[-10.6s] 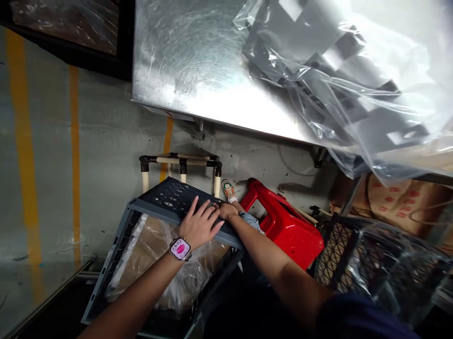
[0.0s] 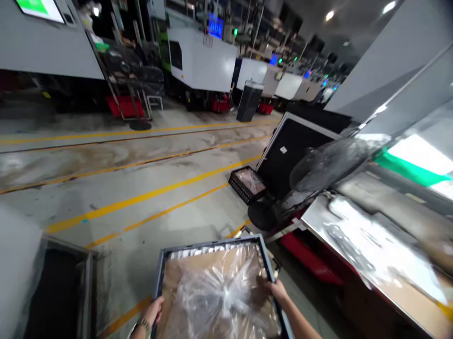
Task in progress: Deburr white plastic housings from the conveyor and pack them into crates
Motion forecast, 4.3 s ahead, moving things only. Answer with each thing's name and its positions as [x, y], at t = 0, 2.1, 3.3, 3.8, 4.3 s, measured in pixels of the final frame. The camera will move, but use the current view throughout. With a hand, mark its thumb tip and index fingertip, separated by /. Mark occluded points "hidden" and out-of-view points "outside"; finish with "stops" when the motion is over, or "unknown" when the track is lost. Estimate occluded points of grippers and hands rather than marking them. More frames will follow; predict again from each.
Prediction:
gray crate packed with bagged parts: [218, 296] [257, 158] [254, 159] [254, 162] [255, 165]

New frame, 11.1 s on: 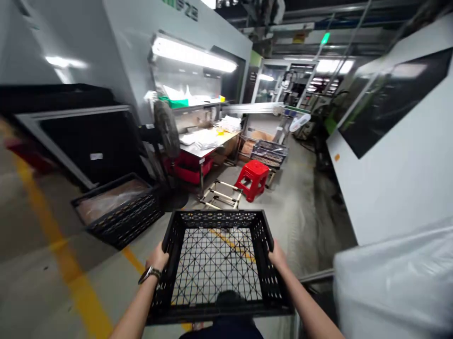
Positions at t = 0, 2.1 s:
left hand: [171, 249]/[166, 246] outside

